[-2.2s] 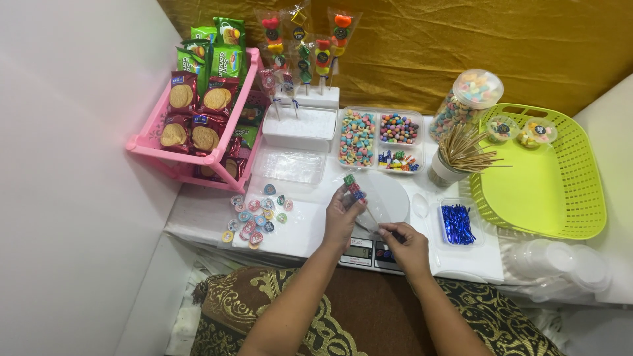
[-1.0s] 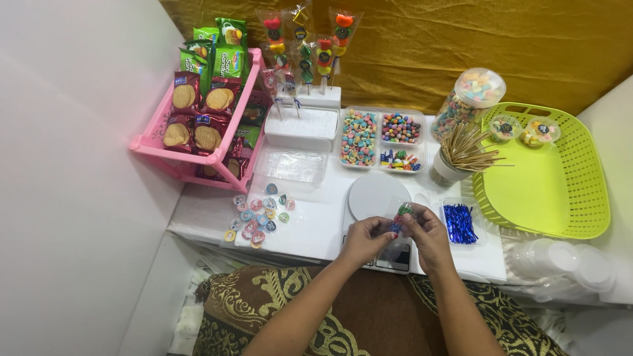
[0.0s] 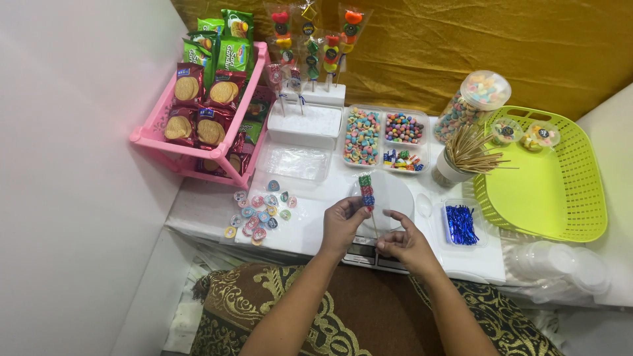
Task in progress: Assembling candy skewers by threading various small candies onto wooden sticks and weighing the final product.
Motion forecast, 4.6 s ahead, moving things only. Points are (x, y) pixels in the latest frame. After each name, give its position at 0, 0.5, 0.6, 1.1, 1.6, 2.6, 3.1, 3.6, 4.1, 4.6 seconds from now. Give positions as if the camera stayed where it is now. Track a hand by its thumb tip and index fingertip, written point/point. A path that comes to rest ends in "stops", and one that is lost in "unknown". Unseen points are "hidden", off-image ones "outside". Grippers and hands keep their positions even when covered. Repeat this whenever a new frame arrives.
candy skewer in clear plastic wrapper: (369, 201) (378, 207) (383, 211) (383, 214) (385, 216) (394, 214) (391, 213) (393, 215) (391, 215) (395, 219)
left hand: (373, 206)/(369, 199) (377, 216)/(376, 206) (381, 220)/(378, 212) (380, 220)/(381, 211) (380, 221)/(382, 213) (393, 227)/(388, 217) (388, 224)/(387, 220) (395, 226)/(394, 225) (394, 227)/(393, 235) (395, 232)/(395, 237)
right hand: (378, 248)/(386, 213) (381, 230)/(386, 213) (382, 225)/(383, 218) (389, 224)/(392, 217) (384, 228)/(386, 224) (391, 225)/(389, 223) (388, 224)/(388, 222) (392, 224)/(390, 222) (389, 227)/(389, 226) (385, 230)/(390, 234)

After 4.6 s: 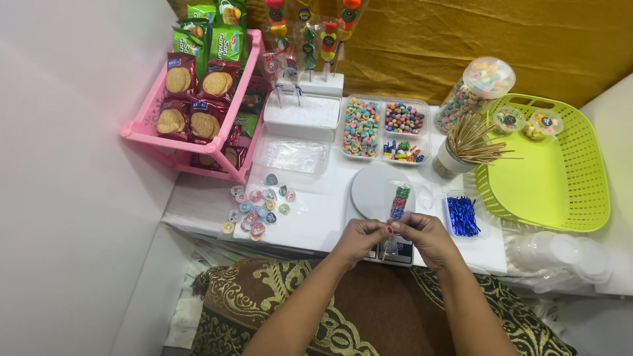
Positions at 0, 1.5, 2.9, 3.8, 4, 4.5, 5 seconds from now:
candy skewer in clear plastic wrapper: (397, 213) (401, 224) (381, 209) (384, 208) (391, 206) (383, 203) (380, 203)
blue metallic twist tie: hidden hidden (474, 206) (456, 209) (401, 214) (380, 216) (380, 217)
left hand: (397, 226)/(396, 231) (400, 237)/(400, 236) (390, 224)/(389, 230) (384, 219)/(388, 223) (389, 223)/(385, 209) (383, 218)/(377, 216) (381, 217)/(374, 214)
right hand: (387, 224)/(391, 228) (385, 200)/(388, 191) (470, 221)/(472, 220) (453, 216)/(450, 204) (406, 217)/(409, 210) (390, 227)/(395, 213) (391, 228)/(392, 218)

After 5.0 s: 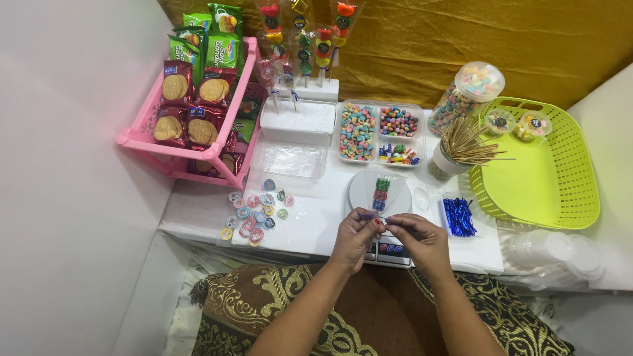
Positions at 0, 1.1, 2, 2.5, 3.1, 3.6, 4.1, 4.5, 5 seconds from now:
left hand: (380, 218)/(372, 216) (384, 218)/(383, 218) (376, 220)/(376, 221) (379, 220)/(381, 225) (371, 216)/(375, 222) (364, 209)/(372, 213) (369, 212)/(378, 217) (363, 207)/(369, 209) (376, 210)/(374, 208)
right hand: (390, 229)/(391, 219) (375, 222)/(372, 224) (380, 225)/(384, 235) (384, 224)/(388, 241) (385, 224)/(390, 240) (385, 225)/(401, 246) (387, 225)/(408, 243) (382, 222)/(383, 207) (378, 221)/(380, 223)

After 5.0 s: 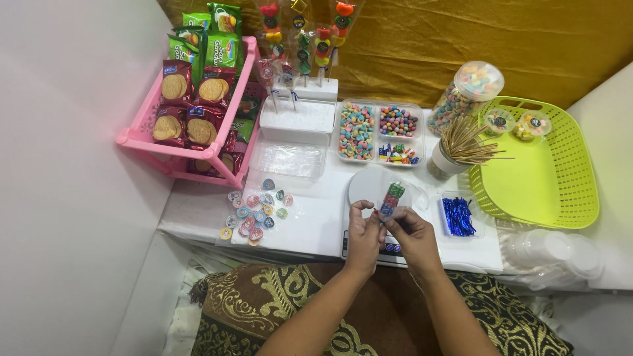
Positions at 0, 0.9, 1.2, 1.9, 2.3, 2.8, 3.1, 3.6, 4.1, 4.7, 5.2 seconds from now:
candy skewer in clear plastic wrapper: (387, 209) (390, 213) (388, 212) (399, 207) (388, 199) (396, 205) (401, 209) (387, 198) (398, 206) (392, 217) (390, 219)
blue metallic twist tie: (381, 220) (382, 223) (381, 222) (394, 219) (391, 214) (392, 218) (395, 222) (388, 214) (392, 220) (390, 231) (391, 236)
left hand: (375, 209)/(374, 207) (382, 207)/(376, 199) (378, 208)/(376, 202) (388, 220)/(390, 220) (383, 217)/(382, 215) (389, 220)/(388, 219) (390, 222)/(391, 223) (383, 216)/(382, 214) (388, 221)/(388, 221) (383, 206)/(377, 199) (377, 201)/(379, 201)
right hand: (378, 220)/(380, 222) (385, 220)/(389, 219) (379, 223)/(381, 224) (395, 215)/(397, 217) (390, 216)/(390, 207) (398, 213)/(395, 215) (401, 217)/(406, 204) (390, 225)/(390, 209) (394, 216)/(392, 212) (395, 212)/(395, 206) (401, 195)/(399, 197)

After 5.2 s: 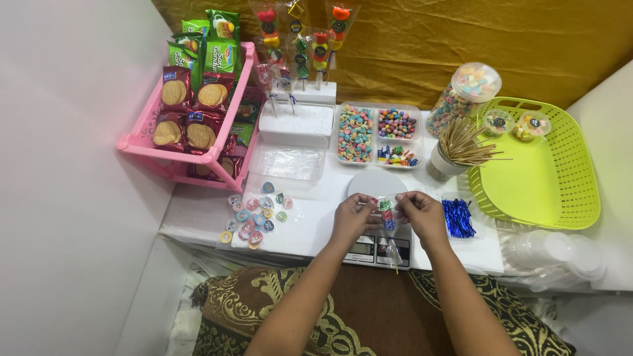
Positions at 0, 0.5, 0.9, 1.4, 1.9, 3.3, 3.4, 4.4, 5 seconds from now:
candy skewer in clear plastic wrapper: (389, 222) (381, 208) stops
blue metallic twist tie: (390, 238) (383, 221) hidden hidden hidden (381, 214) stops
left hand: (375, 203)/(377, 203) (369, 191)/(364, 182) (377, 208)/(380, 197) (380, 206)/(380, 196) (382, 201)/(381, 191) (382, 200)/(381, 191) (383, 201)/(382, 191) (379, 200)/(377, 191) (367, 203)/(371, 188)
right hand: (399, 197)/(397, 199) (399, 194)/(401, 185) (386, 206)/(386, 198) (379, 247)/(379, 226) (385, 237)/(383, 221) (389, 234)/(387, 226) (390, 237)/(390, 232) (392, 203)/(390, 193) (386, 205)/(386, 190)

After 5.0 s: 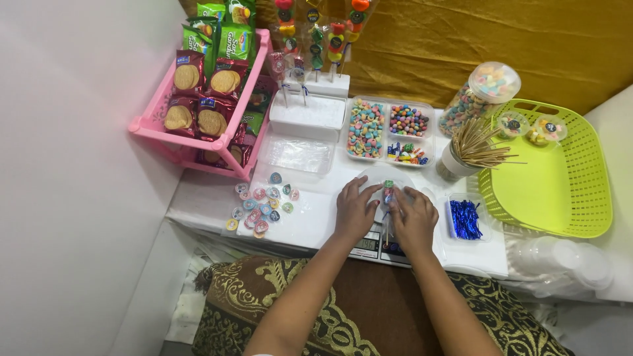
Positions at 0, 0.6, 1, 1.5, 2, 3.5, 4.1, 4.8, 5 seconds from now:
small round pink sticker: hidden hidden hidden hidden hidden (379, 209) (398, 184) (393, 191) (392, 191)
left hand: (374, 201)/(379, 186) (267, 190)/(266, 189) (268, 199)/(262, 201) (263, 193)/(260, 186) (263, 192)/(261, 193) (375, 195)/(376, 191) (390, 184)/(389, 183) (385, 187)/(382, 191) (388, 189)/(381, 184)
right hand: (393, 203)/(394, 189) (407, 216)/(406, 204) (405, 216)/(405, 204) (405, 216)/(405, 203) (405, 215)/(405, 203) (385, 208)/(385, 206) (400, 186)/(402, 187) (399, 191)/(401, 195) (398, 191)/(401, 195)

